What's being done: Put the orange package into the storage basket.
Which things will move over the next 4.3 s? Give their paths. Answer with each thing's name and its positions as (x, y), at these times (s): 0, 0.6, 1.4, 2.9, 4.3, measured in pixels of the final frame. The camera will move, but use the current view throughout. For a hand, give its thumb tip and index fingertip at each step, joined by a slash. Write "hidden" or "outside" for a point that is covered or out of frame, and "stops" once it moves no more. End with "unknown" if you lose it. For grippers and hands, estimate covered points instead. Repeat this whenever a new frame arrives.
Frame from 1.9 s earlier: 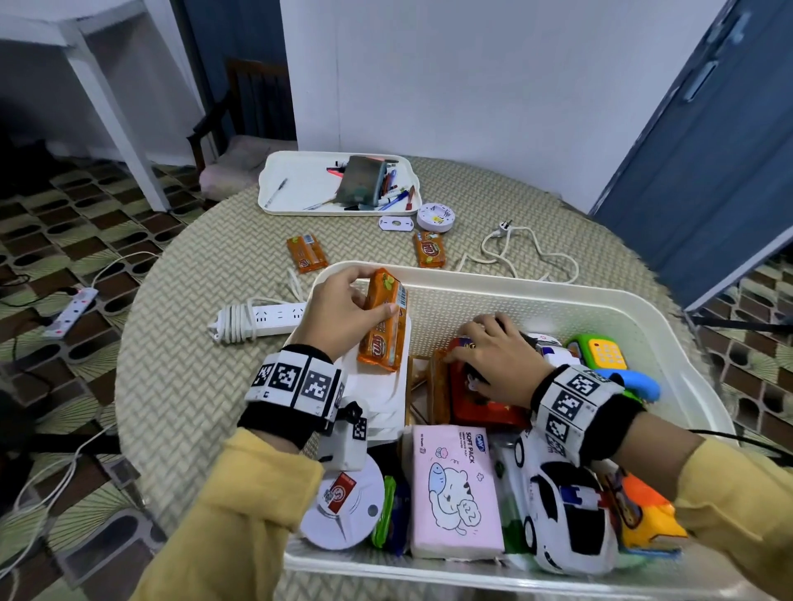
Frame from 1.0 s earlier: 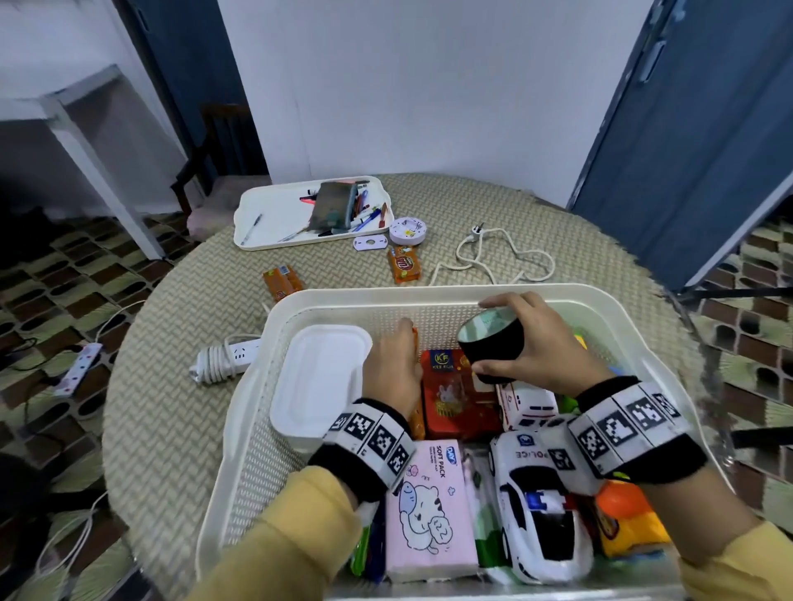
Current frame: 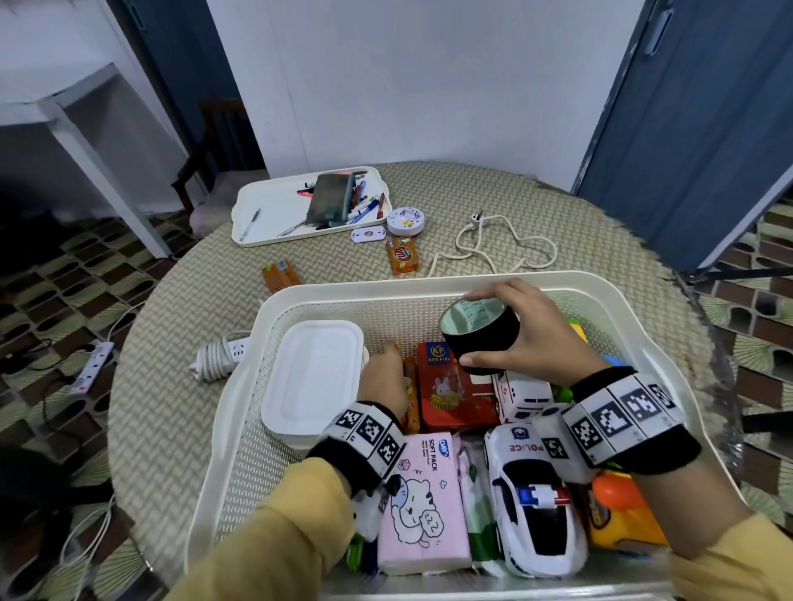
orange snack package: (410, 392) (400, 386) (405, 378) (377, 403) hidden
dark cup with green inside: (480, 333) (448, 359) (454, 358) (463, 374) (463, 374)
left hand: (402, 375)/(394, 352) (414, 405)/(391, 354) (419, 396)/(407, 373) (354, 326)/(359, 303) outside
right hand: (460, 362)/(465, 301) (446, 391)/(429, 317) (456, 389)/(438, 318) (392, 341)/(389, 299) (8, 525)/(25, 504)

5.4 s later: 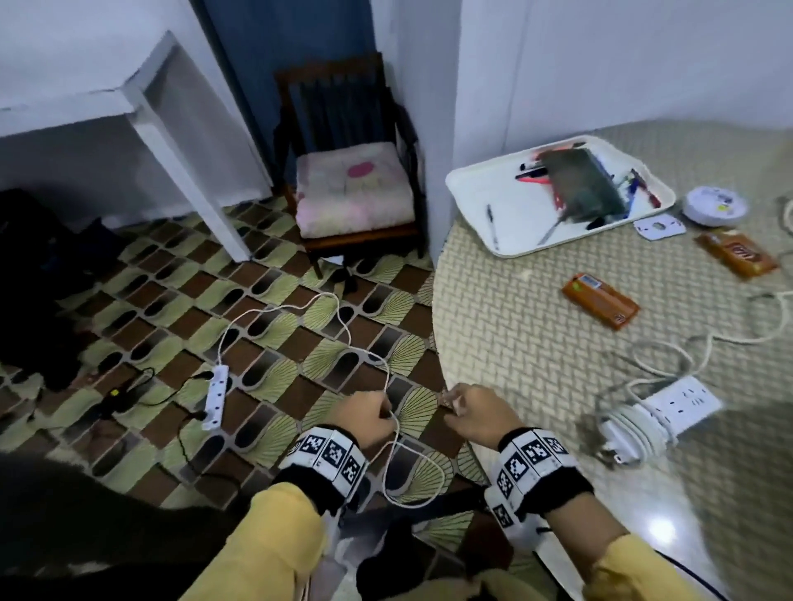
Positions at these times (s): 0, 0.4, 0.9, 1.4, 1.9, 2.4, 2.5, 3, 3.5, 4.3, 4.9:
orange snack package: (601, 301) (601, 301) (601, 301) (590, 294) (694, 284) (777, 316) (776, 325) (773, 316) (786, 308) outside hidden
orange snack package: (736, 253) (736, 253) (736, 253) (736, 253) (736, 253) (745, 259) (742, 261) (721, 282) (705, 290) outside outside
left hand: (392, 416)/(387, 407) (457, 353)/(455, 345) (533, 306)/(534, 302) (545, 268)/(548, 270) (643, 248)/(646, 250) (744, 251)/(769, 241) (736, 257)/(764, 246) (708, 290)/(733, 265) (706, 295)/(719, 278) outside outside
right hand: (443, 416)/(443, 396) (510, 387)/(517, 374) (589, 320)/(586, 315) (588, 300)/(614, 288) (699, 282)/(725, 284) (779, 314)/outside (778, 325)/outside (776, 315)/outside (792, 312)/outside outside unknown

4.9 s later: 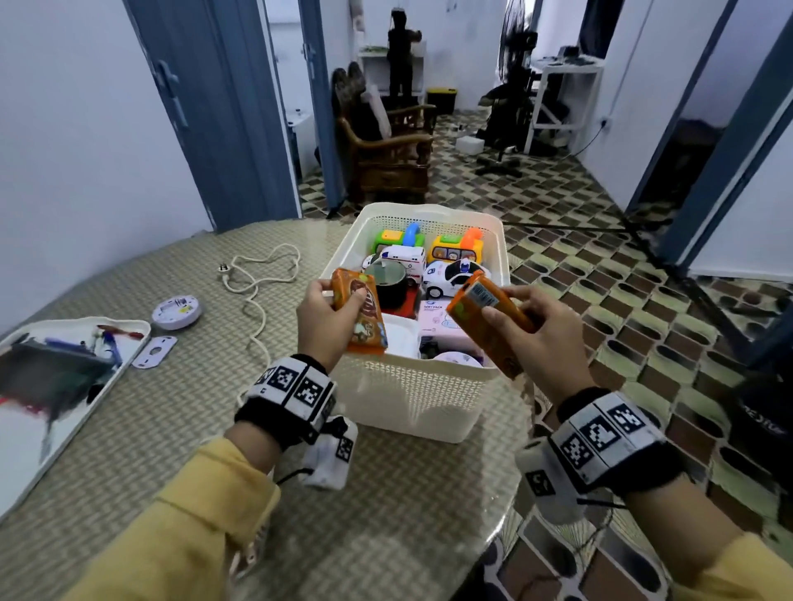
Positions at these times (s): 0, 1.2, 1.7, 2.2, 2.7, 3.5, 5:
orange snack package: (491, 322) (396, 290) (382, 306) (382, 315) (384, 312) hidden hidden
orange snack package: (359, 311) (353, 319) (352, 320) (353, 318) (365, 296) (375, 315) (380, 319)
left hand: (361, 288)/(341, 284) (356, 301)/(338, 298) (355, 303)/(333, 297) (356, 302)/(335, 293) (368, 273)/(337, 272) (375, 303)/(347, 300) (392, 313)/(349, 308)
right hand: (487, 306)/(497, 289) (385, 285)/(375, 272) (370, 299)/(366, 296) (363, 300)/(357, 309) (402, 309)/(374, 317) (400, 292)/(360, 280) (404, 293)/(363, 285)

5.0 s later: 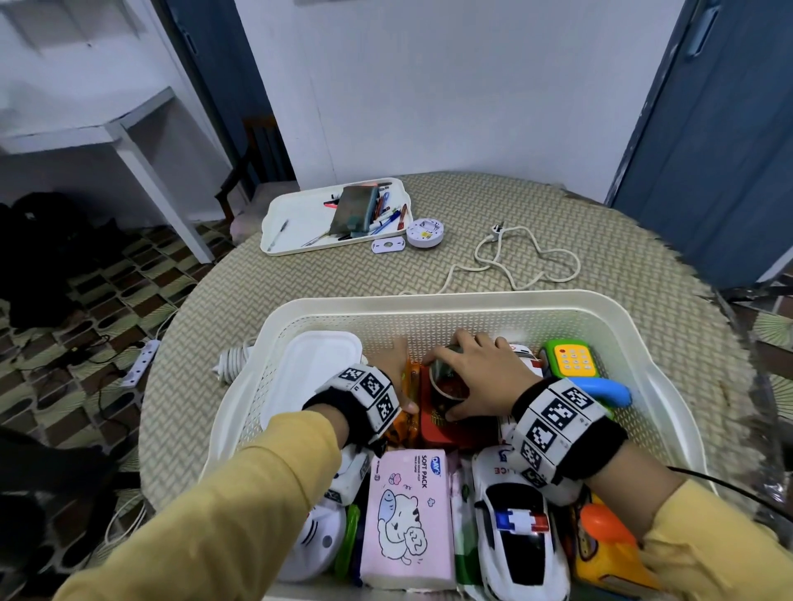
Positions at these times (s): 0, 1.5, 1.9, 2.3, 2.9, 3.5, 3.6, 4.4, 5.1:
orange snack package: (409, 399) (378, 404) (378, 404) (378, 404) (378, 404) (378, 404) (378, 404) (378, 404) hidden
dark cup with green inside: (449, 385) (461, 361) (461, 361) (461, 361) (461, 361) (461, 361) (461, 361) (443, 390) (385, 382)
left hand: (413, 411)/(404, 353) (355, 397)/(351, 346) (353, 396)/(352, 346) (354, 395)/(353, 347) (354, 396)/(353, 349) (356, 396)/(354, 349) (355, 396)/(354, 349) (307, 339)/(303, 306) (260, 391)/(266, 325)
right hand: (445, 417)/(427, 353) (412, 428)/(410, 403) (370, 438)/(380, 368) (374, 433)/(382, 367) (407, 441)/(395, 370) (394, 440)/(398, 369) (382, 436)/(397, 370) (451, 424)/(430, 346) (390, 415)/(385, 343)

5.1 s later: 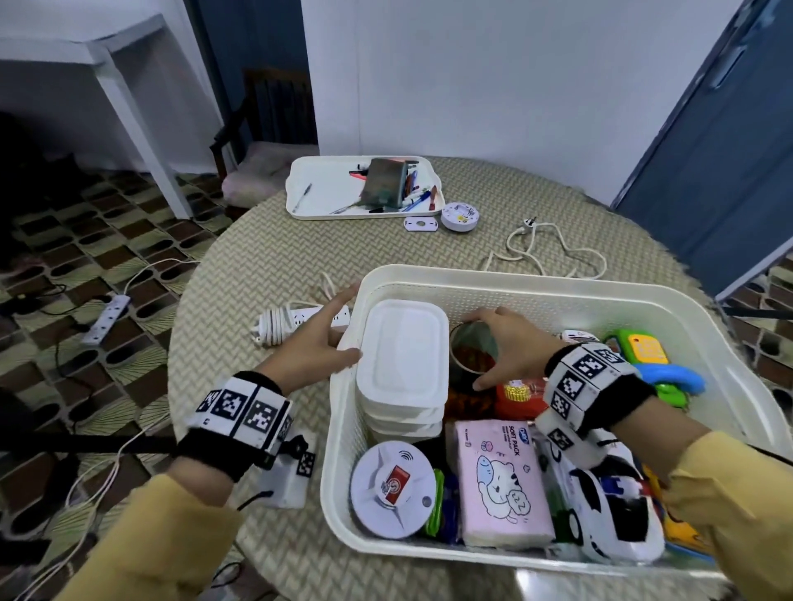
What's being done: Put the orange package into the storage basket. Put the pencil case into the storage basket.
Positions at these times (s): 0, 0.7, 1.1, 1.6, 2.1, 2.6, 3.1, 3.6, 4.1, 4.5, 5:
left hand: (356, 354)/(363, 288) (358, 348)/(362, 281) (316, 360)/(320, 348) (144, 507)/(149, 479) (82, 450)/(87, 430) (41, 367)/(52, 355) (102, 275)/(113, 270) (146, 221)/(156, 221) (195, 180)/(209, 181) (244, 170)/(252, 173) (291, 163)/(298, 167)
right hand: (475, 388)/(464, 318) (473, 345)/(482, 306) (420, 299)/(409, 293) (172, 469)/(143, 468) (115, 453)/(122, 430) (86, 360)/(101, 347) (164, 263)/(175, 259) (170, 233)/(185, 230) (228, 201)/(247, 204) (267, 200)/(277, 204) (303, 193)/(306, 194)

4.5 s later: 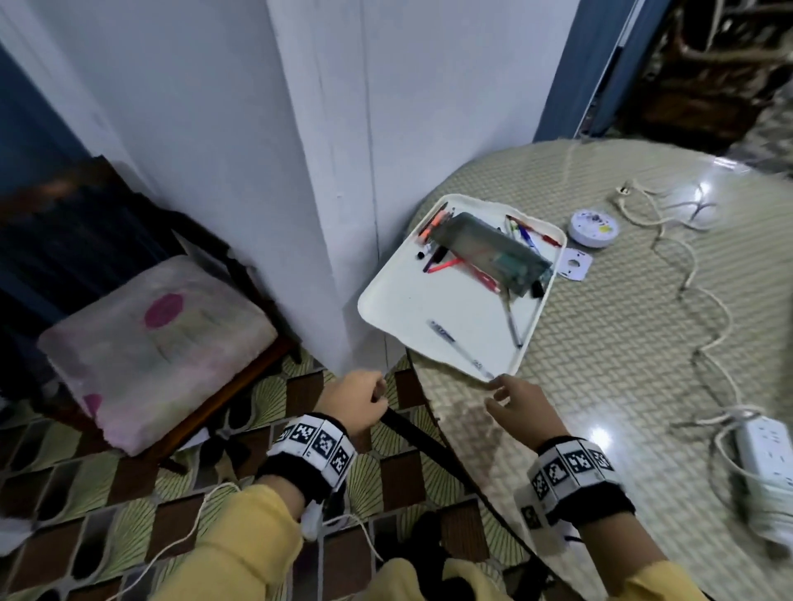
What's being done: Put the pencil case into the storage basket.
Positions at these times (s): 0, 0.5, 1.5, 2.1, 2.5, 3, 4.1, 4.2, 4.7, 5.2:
grey mesh pencil case: (489, 253) (489, 253) (478, 235) (475, 262) (420, 263) (422, 267) (420, 275) stops
clear pen: (460, 348) (460, 348) (460, 348) (460, 348) (460, 348) (502, 300) (409, 259) stops
slim silver utility knife: (512, 320) (512, 320) (512, 320) (512, 320) (493, 290) (499, 304) hidden hidden hidden hidden
red pen: (484, 279) (484, 279) (484, 279) (484, 279) (484, 279) (484, 279) (461, 285) (473, 265) (456, 271) (431, 272)
neon pink pencil: (446, 264) (446, 264) (446, 264) (446, 264) (446, 264) (446, 264) (446, 264) (446, 264) (448, 262) (430, 227)
left hand: (386, 391)/(387, 383) (418, 320)/(422, 316) (478, 231)/(472, 233) (457, 245)/(460, 243) (410, 247)/(412, 246) (409, 249)/(410, 247) (399, 259)/(399, 255) stops
right hand: (486, 396)/(486, 386) (487, 342)/(479, 339) (504, 252)/(504, 239) (499, 269)/(504, 249) (479, 281)/(477, 281) (502, 311)/(508, 305) (454, 282)/(468, 275) (469, 274)/(474, 266) (464, 268)/(462, 268) (424, 245)/(429, 231)

